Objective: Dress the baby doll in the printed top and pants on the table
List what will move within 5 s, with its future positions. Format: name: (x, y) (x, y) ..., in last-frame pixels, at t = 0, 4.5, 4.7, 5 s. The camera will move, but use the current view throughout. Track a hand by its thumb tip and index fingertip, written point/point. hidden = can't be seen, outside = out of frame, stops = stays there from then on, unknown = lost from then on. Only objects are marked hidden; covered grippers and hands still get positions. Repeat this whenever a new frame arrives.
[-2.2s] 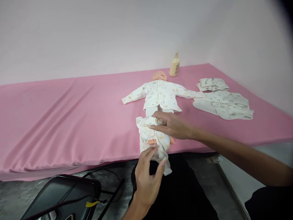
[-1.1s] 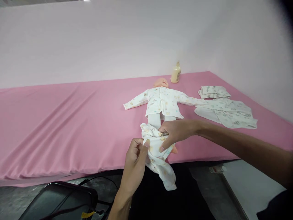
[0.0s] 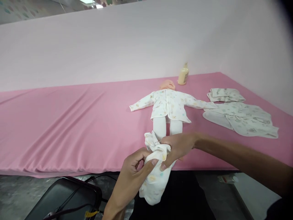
printed white baby pants: (156, 166) (148, 163) (149, 164) (147, 168)
right hand: (166, 174)/(166, 165) (148, 171)/(152, 170) (148, 170)/(150, 169) (150, 177)/(147, 172)

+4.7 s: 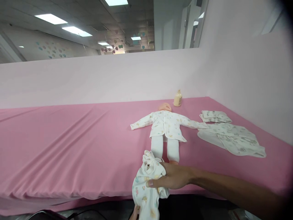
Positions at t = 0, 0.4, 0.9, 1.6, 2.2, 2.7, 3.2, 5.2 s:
printed white baby pants: (149, 182) (147, 185) (150, 179) (155, 178) (165, 185) (159, 178) (157, 175) (166, 170)
right hand: (148, 187)/(150, 189) (150, 194)/(147, 191) (154, 190)/(157, 191) (163, 179)/(166, 175) (169, 173)/(168, 184) (168, 177)/(173, 191) (173, 195)/(166, 197) (169, 158)/(169, 153)

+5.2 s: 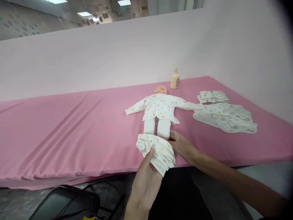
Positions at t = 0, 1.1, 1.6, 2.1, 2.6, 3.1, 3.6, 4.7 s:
printed white baby pants: (158, 150) (154, 147) (152, 146) (152, 147) (151, 147) (153, 148) (153, 147) (158, 144)
left hand: (152, 147)/(156, 138) (157, 150)/(157, 139) (154, 147)/(157, 137) (151, 147)/(157, 138) (149, 148)/(155, 139) (157, 149)/(161, 141) (163, 152)/(160, 141) (145, 158)/(142, 148)
right hand: (161, 140)/(162, 135) (163, 156)/(163, 147) (159, 159)/(161, 152) (159, 159)/(160, 151) (158, 161)/(155, 152) (165, 158)/(159, 149) (168, 152)/(165, 148) (169, 140)/(169, 137)

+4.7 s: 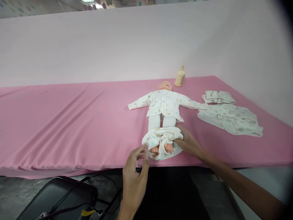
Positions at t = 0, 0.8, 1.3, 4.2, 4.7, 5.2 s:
printed white baby pants: (162, 142) (164, 141) (164, 140) (160, 123) (160, 125) (166, 124)
printed white baby top: (164, 103) (164, 103) (164, 103) hidden hidden (166, 96)
left hand: (150, 155)/(147, 145) (145, 135)/(148, 132) (151, 140)/(148, 137) unknown
right hand: (174, 139)/(174, 135) (180, 137)/(177, 137) (177, 130)/(177, 132) (170, 113)/(170, 115) (173, 128)/(175, 128) (179, 110)/(180, 112)

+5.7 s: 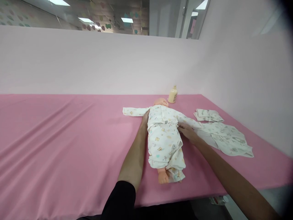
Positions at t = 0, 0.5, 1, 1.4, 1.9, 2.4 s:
printed white baby pants: (165, 145) (164, 147) (165, 148) (166, 153) stops
right hand: (176, 129)/(174, 128) (178, 131)/(176, 132) (179, 128)/(178, 130) (163, 128)/(162, 129) (158, 126)/(160, 128) (174, 130)/(171, 121)

